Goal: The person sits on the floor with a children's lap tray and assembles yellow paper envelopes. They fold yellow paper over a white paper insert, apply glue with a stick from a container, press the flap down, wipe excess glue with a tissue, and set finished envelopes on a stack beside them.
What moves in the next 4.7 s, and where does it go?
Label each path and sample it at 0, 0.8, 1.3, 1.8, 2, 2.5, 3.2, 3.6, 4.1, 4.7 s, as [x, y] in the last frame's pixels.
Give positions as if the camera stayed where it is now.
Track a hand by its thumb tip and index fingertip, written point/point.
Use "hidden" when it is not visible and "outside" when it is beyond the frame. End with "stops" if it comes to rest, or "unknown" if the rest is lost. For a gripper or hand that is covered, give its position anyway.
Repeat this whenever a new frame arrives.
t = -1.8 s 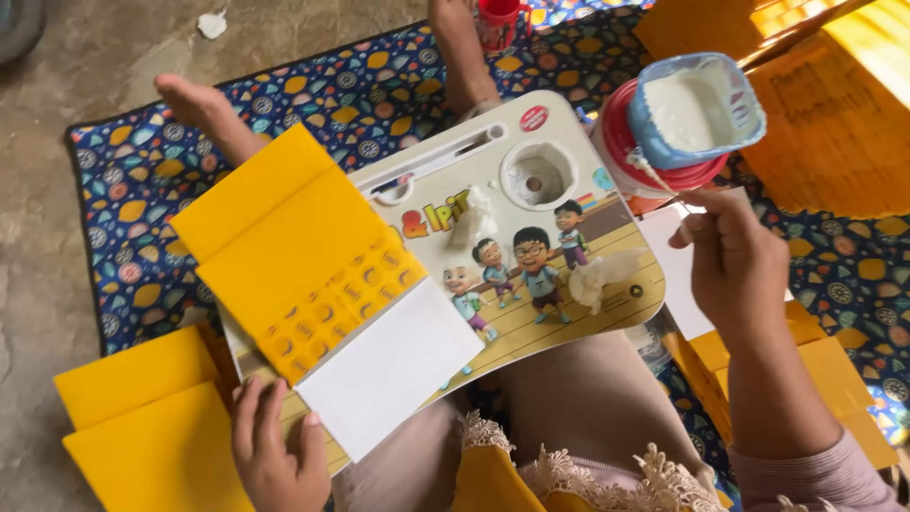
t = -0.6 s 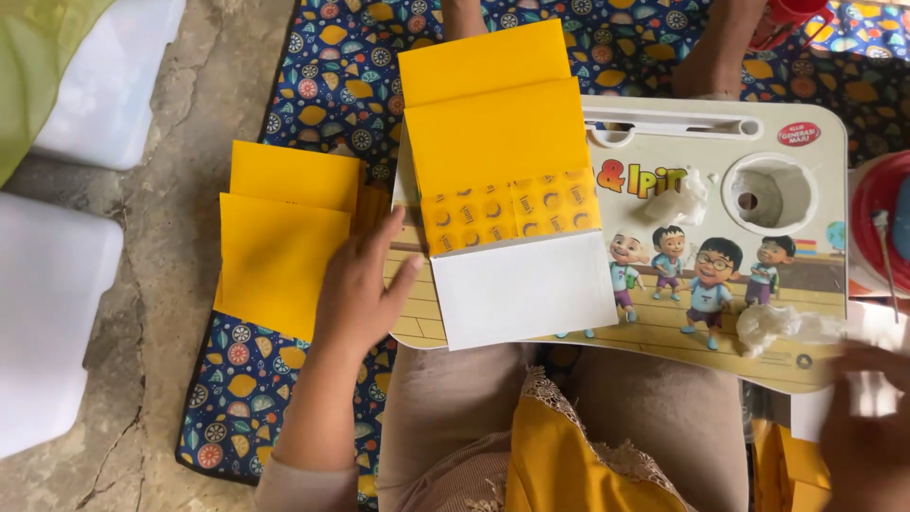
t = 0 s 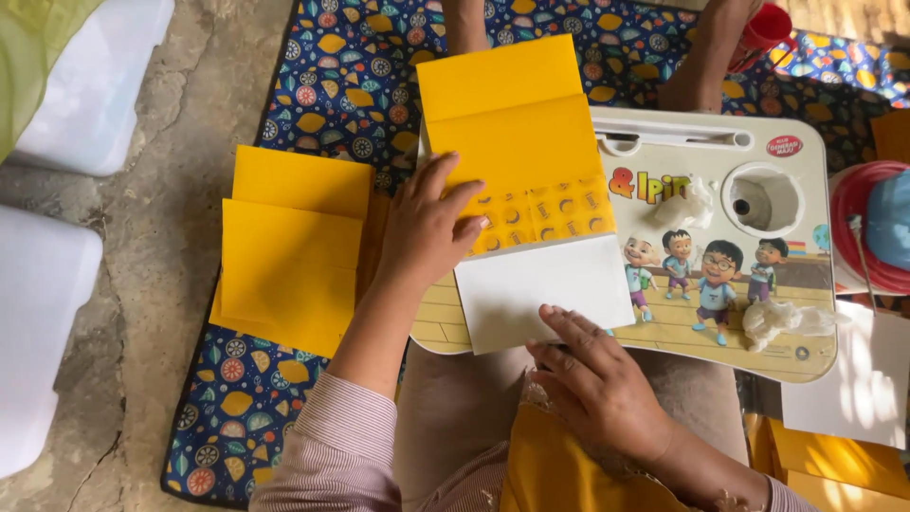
yellow paper envelope: [520, 192] [522, 191] [527, 190] [519, 153] [520, 149] [518, 147] [526, 154] [519, 155] stops
left hand: [481, 219]/[477, 187] [484, 218]/[493, 199] [485, 216]/[494, 198] [453, 196]/[477, 162] [440, 199]/[466, 133] [444, 185]/[466, 140] [488, 223]/[483, 164] [490, 264]/[505, 220] [515, 250]/[510, 202] [540, 260]/[511, 193]
right hand: [537, 380]/[536, 343] [514, 422]/[510, 383] [502, 426]/[495, 374] [518, 333]/[524, 266] [502, 321]/[518, 241] [498, 305]/[501, 226] [501, 303]/[495, 226] [529, 288]/[520, 211] [503, 271]/[514, 184] [653, 205]/[670, 167]

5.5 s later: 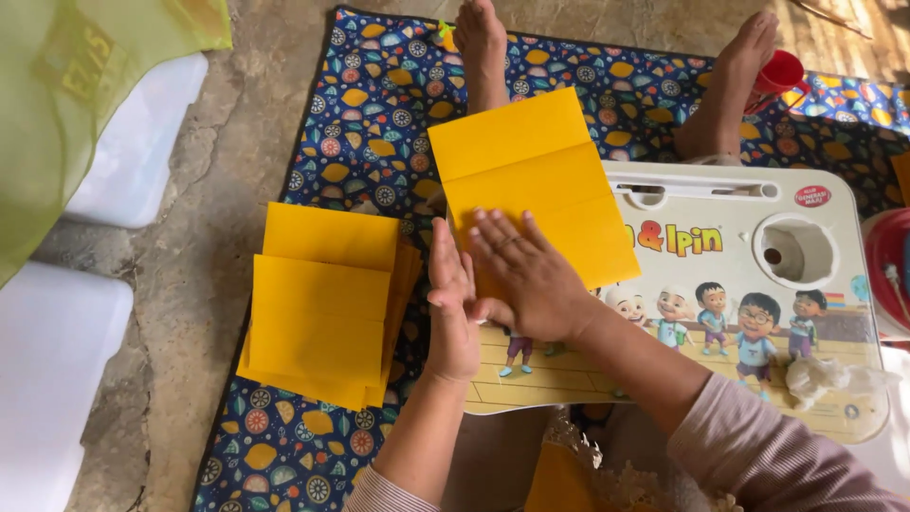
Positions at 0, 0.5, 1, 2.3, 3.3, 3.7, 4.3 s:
yellow paper envelope: [533, 199] [523, 201] [531, 202] [590, 276] [592, 276] stops
crumpled white tissue: hidden [570, 225] [480, 289] [639, 299] [619, 335] [540, 349] [544, 342]
left hand: [423, 297]/[435, 219] [432, 296]/[439, 217] [420, 295]/[431, 219] [516, 290]/[521, 236] [511, 295]/[521, 247] stops
right hand: [471, 317]/[473, 230] [576, 287]/[587, 206] [490, 369]/[483, 267] [652, 300]/[645, 291] [640, 372]/[624, 342] [560, 386]/[539, 340] [570, 380]/[547, 343]

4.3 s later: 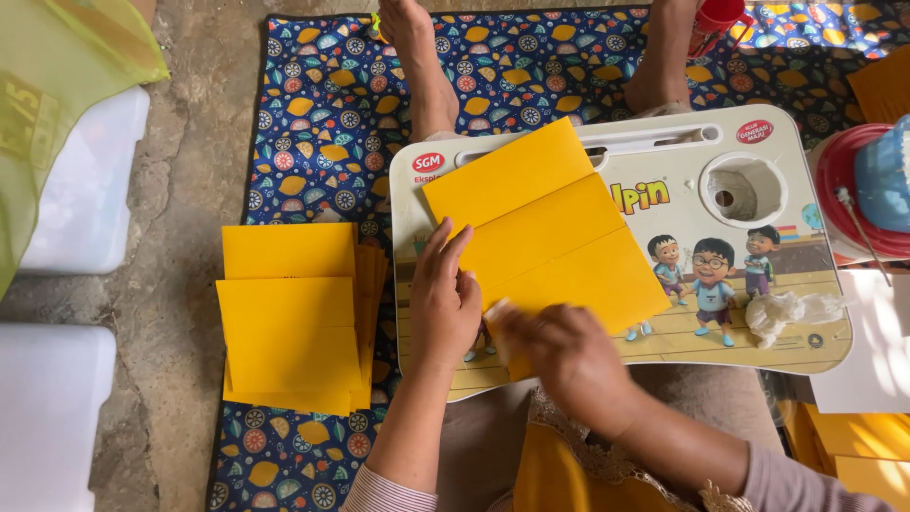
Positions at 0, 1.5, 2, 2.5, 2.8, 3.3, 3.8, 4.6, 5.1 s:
crumpled white tissue: [499, 319] [733, 287] [721, 303] [568, 249] [574, 244] [593, 238] [595, 254] [594, 261] [614, 267]
crumpled glue-stained tissue: [786, 314] hidden [745, 342] [602, 271] [602, 273] [608, 274] [615, 273] [630, 279] [662, 289]
left hand: [464, 278]/[467, 232] [483, 271]/[469, 237] [482, 271]/[467, 236] [481, 272]/[466, 232] [483, 272]/[468, 231] [482, 275]/[467, 239] stops
right hand: [530, 351]/[504, 319] [757, 325]/[763, 278] [757, 346]/[748, 335] [609, 268]/[601, 262] [604, 268]/[600, 256] [619, 262]/[600, 247] [607, 290]/[600, 229] [612, 283]/[606, 259] [624, 296]/[636, 274]

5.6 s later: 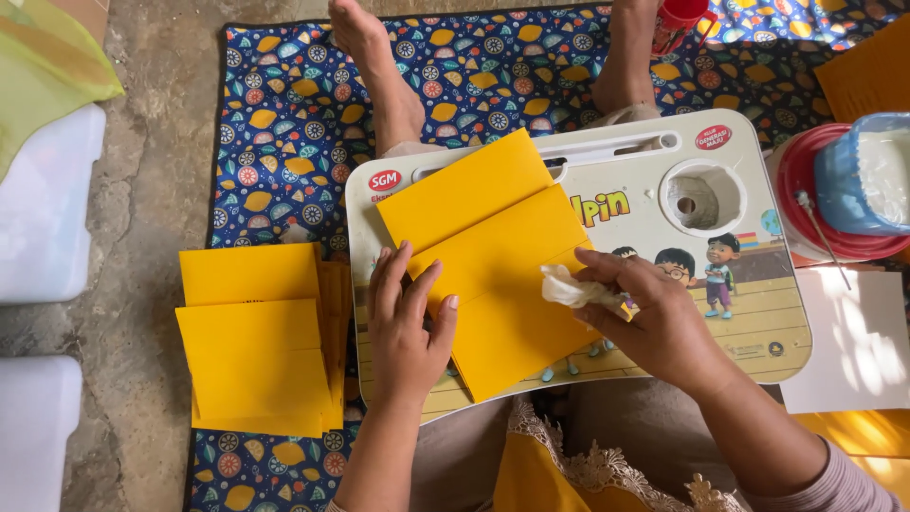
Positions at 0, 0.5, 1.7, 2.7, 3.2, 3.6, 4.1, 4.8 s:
crumpled white tissue: [563, 286] [545, 256] [497, 282] [464, 344] [448, 377] [490, 317] [542, 245] [508, 267]
left hand: [455, 296]/[443, 264] [454, 290]/[439, 259] [439, 281]/[442, 257] [431, 319]/[423, 244] [435, 308]/[423, 250] [445, 316]/[427, 249] [454, 298]/[428, 249] [456, 302]/[429, 251]
right hand: [585, 312]/[580, 256] [570, 267]/[561, 257] [522, 290]/[517, 288] [446, 326]/[446, 324] [484, 398]/[459, 378] [449, 326]/[452, 328] [566, 258]/[556, 255] [536, 284]/[527, 288]

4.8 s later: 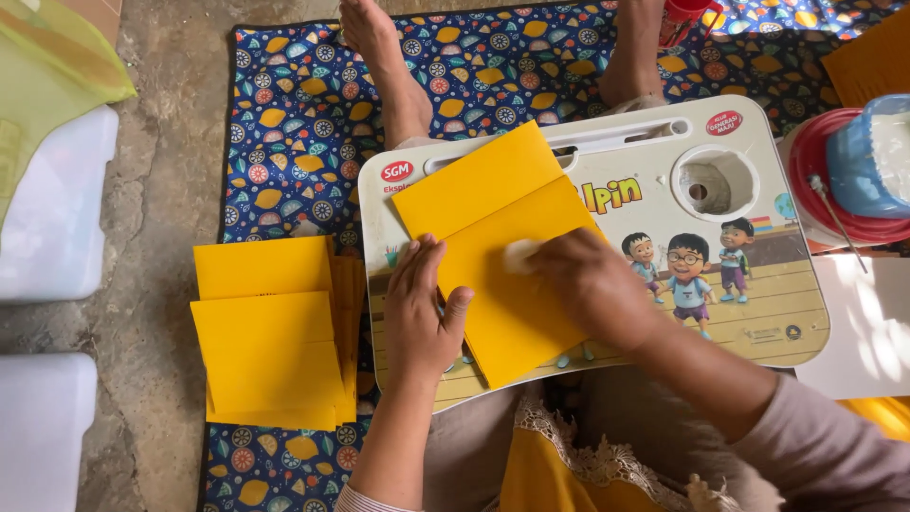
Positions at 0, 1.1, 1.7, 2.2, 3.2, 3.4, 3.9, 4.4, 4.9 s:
crumpled white tissue: [522, 256] [477, 287] [545, 256] [555, 253] [575, 248] [597, 252] [670, 259] [741, 208] [676, 201]
crumpled glue-stained tissue: hidden hidden hidden hidden hidden hidden [646, 265] [699, 284] [699, 284]
left hand: [472, 290]/[443, 242] [474, 285]/[444, 241] [478, 287]/[448, 244] [475, 285]/[446, 244] [480, 284]/[448, 250] [474, 284]/[447, 256] stops
right hand: [550, 272]/[540, 277] [500, 299]/[502, 305] [570, 268]/[557, 266] [489, 301]/[490, 310] [587, 266]/[590, 263] [622, 276]/[615, 260] [700, 276]/[705, 269] [781, 226]/[788, 203] [747, 207]/[749, 189]

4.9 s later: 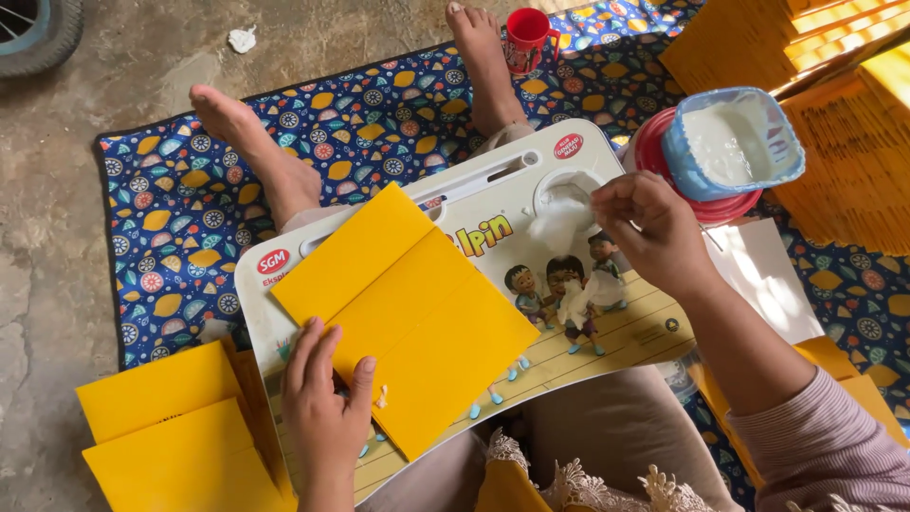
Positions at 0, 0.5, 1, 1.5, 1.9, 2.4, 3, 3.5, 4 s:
yellow paper envelope: [404, 320] [403, 317] [402, 318] [410, 319] [391, 303] outside [160, 495] [206, 454] [189, 467]
left hand: [367, 361]/[341, 336] [366, 359]/[337, 335] [372, 361]/[336, 333] [338, 370]/[288, 352] [302, 435]/[265, 385] outside/[115, 507] [176, 459]/[186, 414] [87, 495]/[124, 479] [124, 482]/[106, 482]
right hand: [602, 220]/[597, 204] [633, 248]/[638, 241] [468, 414]/[456, 364] [484, 346]/[484, 286] [499, 309]/[491, 276] outside outside outside outside

